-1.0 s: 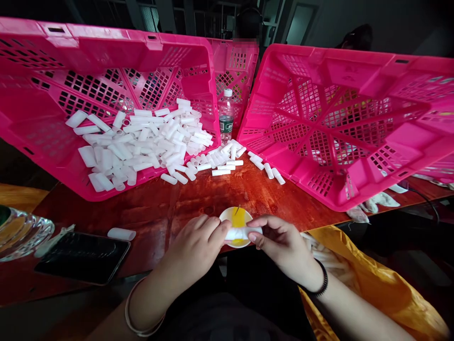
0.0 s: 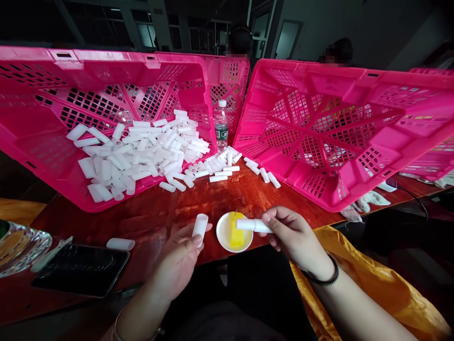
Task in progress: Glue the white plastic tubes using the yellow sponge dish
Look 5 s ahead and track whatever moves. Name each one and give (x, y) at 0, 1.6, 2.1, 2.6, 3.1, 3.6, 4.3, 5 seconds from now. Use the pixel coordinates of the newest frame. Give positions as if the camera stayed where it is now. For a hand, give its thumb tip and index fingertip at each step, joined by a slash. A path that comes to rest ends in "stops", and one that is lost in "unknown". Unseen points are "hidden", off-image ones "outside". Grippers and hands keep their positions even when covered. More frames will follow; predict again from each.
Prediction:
white plastic tube: (274, 180) (274, 180) (258, 197) (238, 220) (239, 228) (244, 234) (246, 230) (274, 284)
translucent white tube cap: (121, 244) (124, 247) (188, 229) (219, 227) (217, 227) (218, 229) (216, 224) (262, 287)
left hand: (203, 235)/(204, 225) (122, 245)/(134, 235) (185, 233)/(192, 227) (235, 259)/(226, 219) (233, 257)/(226, 225) (234, 255)/(226, 223) (229, 245)/(221, 222) (273, 292)/(273, 301)

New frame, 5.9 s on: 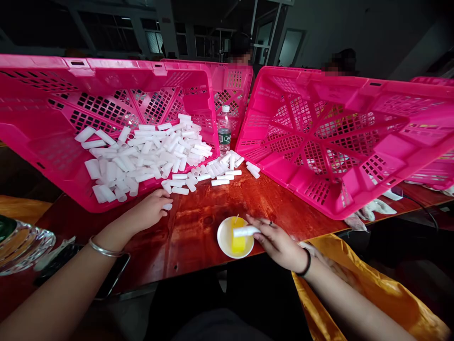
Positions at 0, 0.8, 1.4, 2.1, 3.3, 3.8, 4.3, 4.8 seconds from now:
white plastic tube: (246, 231) (239, 232) (240, 238) (242, 241) (248, 229) (267, 290) hidden hidden
translucent white tube cap: (166, 206) (181, 213) (222, 233) (221, 234) (233, 230) (255, 293) hidden hidden
translucent white tube cap: (180, 190) (180, 190) (180, 190) (180, 190) (180, 190) (180, 190) (161, 254) (170, 247)
white plastic tube: (221, 182) (221, 182) (221, 182) (221, 182) (221, 182) (221, 182) (219, 182) (270, 224)
left hand: (166, 211)/(174, 206) (176, 217)/(184, 212) (231, 263)/(229, 226) (233, 262)/(227, 228) (234, 235)/(236, 231) (252, 306)/(243, 278) (161, 255)/(167, 248) (179, 252)/(181, 238)
right hand: (255, 234)/(244, 218) (252, 240)/(243, 243) (255, 245)/(248, 233) (253, 245)/(249, 242) (245, 228)/(249, 236) (293, 276)/(294, 285) (230, 184)/(224, 183) (269, 221)/(272, 221)

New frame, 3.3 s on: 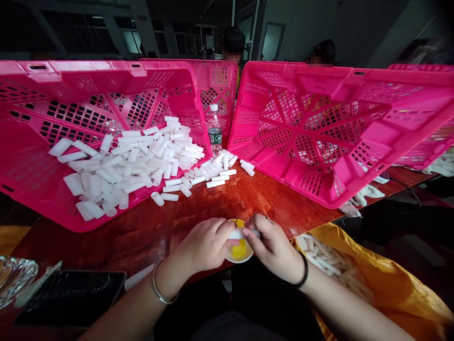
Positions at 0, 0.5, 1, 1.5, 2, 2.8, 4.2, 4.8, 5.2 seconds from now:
white plastic tube: (248, 233) (280, 294) hidden hidden hidden hidden hidden hidden hidden
translucent white tube cap: (233, 234) (262, 298) hidden hidden hidden hidden hidden hidden hidden
translucent white tube cap: (138, 278) (138, 278) (164, 266) (175, 260) (193, 247) (221, 242) (220, 244) (216, 242) (235, 250)
white plastic tube: (216, 184) (216, 184) (214, 185) (269, 223) (245, 230) (247, 245) (246, 247) (253, 235) (251, 245)
left hand: (235, 240)/(236, 235) (260, 313)/(248, 283) (159, 270)/(166, 260) (179, 264)/(180, 249) (187, 252)/(194, 248) (237, 269)/(228, 238) (238, 267)/(227, 242) (224, 249)/(221, 239) (231, 253)/(233, 244)
right hand: (245, 231)/(250, 239) (298, 275)/(300, 284) (225, 186)/(219, 186) (269, 220)/(271, 220) (252, 235)/(245, 233) (254, 251)/(245, 243) (255, 253)/(249, 247) (259, 243)/(259, 238) (249, 248)/(248, 245)

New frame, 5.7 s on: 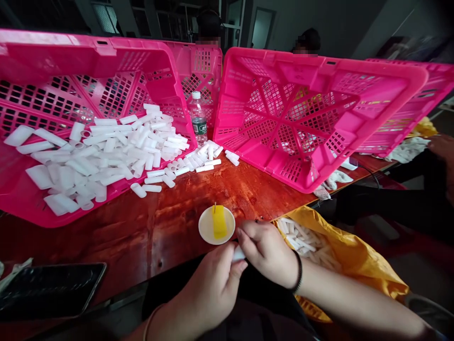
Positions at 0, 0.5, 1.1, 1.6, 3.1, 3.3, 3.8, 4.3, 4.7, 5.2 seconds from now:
thin wooden toothpick: (214, 208) (215, 206) (219, 210) (222, 213) (237, 229) (230, 231) (215, 210) (215, 212) stops
translucent white tube cap: (138, 189) (138, 189) (138, 189) (138, 189) (138, 189) (138, 189) (138, 189) (138, 189) (134, 189) (156, 231)
left hand: (243, 261)/(245, 258) (217, 245)/(202, 201) (222, 247)/(205, 204) (222, 250)/(202, 204) (218, 249)/(201, 203) (219, 249)/(201, 202) (220, 252)/(200, 202) (225, 257)/(203, 204) (141, 186)/(135, 178) (155, 233)/(160, 231)
right hand: (240, 232)/(250, 250) (247, 212)/(243, 204) (208, 215)/(208, 214) (220, 209)/(221, 215) (243, 224)/(242, 231) (235, 230)/(233, 234) (220, 206)/(222, 213) (212, 214)/(209, 216) (210, 167)/(208, 168) (236, 196)/(228, 191)

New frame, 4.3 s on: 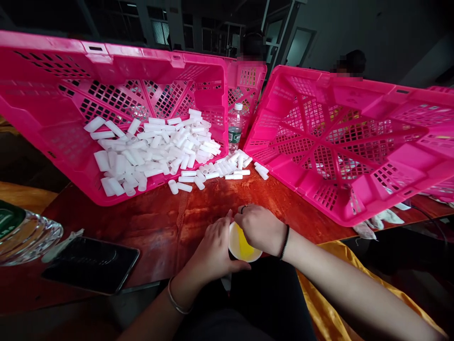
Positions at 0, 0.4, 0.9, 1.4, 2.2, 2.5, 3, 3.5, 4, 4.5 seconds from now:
translucent white tube cap: (174, 187) (172, 183) (186, 228) (231, 239) (232, 240) (231, 240) (231, 240) (231, 240) (235, 232) (249, 251)
white plastic tube: hidden hidden (267, 210) (252, 229) (253, 231) (253, 231) (255, 232) (259, 230) (266, 232) (269, 246)
left hand: (250, 273)/(234, 212) (179, 182)/(174, 174) (187, 230)/(190, 230) (245, 271)/(237, 233) (246, 269)/(237, 235) (245, 269)/(236, 235) (245, 267)/(235, 235) (245, 265)/(235, 236) (233, 238)/(237, 230) (245, 254)/(250, 248)
right hand: (243, 225)/(239, 226) (244, 176)/(240, 177) (269, 212)/(260, 205) (262, 234)/(252, 227) (261, 235)/(256, 227) (260, 236)/(255, 231) (263, 234)/(259, 231) (265, 236)/(260, 231) (273, 239)/(270, 229) (265, 245)/(263, 244)

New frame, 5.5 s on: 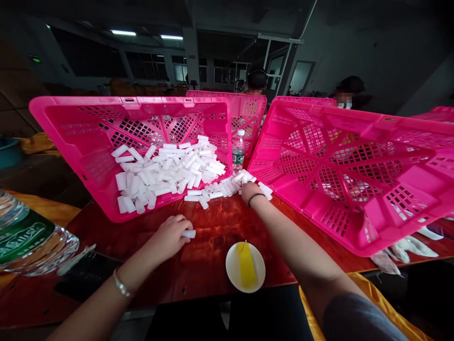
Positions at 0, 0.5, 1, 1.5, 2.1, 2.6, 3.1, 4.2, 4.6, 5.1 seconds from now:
translucent white tube cap: (188, 234) (217, 257) (231, 258) (231, 259) (230, 260) (234, 259) (269, 291) hidden hidden hidden
white plastic tube: (241, 191) (265, 251) (254, 255) (255, 258) (254, 259) (260, 258) hidden hidden hidden hidden
translucent white tube cap: (204, 203) (204, 203) (204, 203) (204, 203) (204, 203) (204, 203) (204, 203) (218, 256) (232, 257) (232, 258)
white plastic tube: hidden (265, 193) (265, 193) (265, 193) (265, 193) (265, 193) (265, 193) (259, 251) (255, 256) (255, 257)
left hand: (189, 235)/(193, 232) (228, 277)/(222, 257) (244, 296)/(236, 256) (246, 298)/(237, 257) (245, 298)/(237, 257) (233, 264)/(238, 255) (278, 291)/(277, 320) (227, 270)/(224, 253) (243, 294)/(238, 251) (245, 293)/(239, 249)
right hand: (235, 193)/(237, 189) (276, 252)/(264, 241) (262, 261)/(254, 250) (264, 262)/(258, 258) (264, 263)/(256, 253) (269, 267)/(266, 257) (270, 268)/(272, 287) (274, 258)/(262, 243) (265, 262)/(258, 255) (264, 263)/(259, 261)

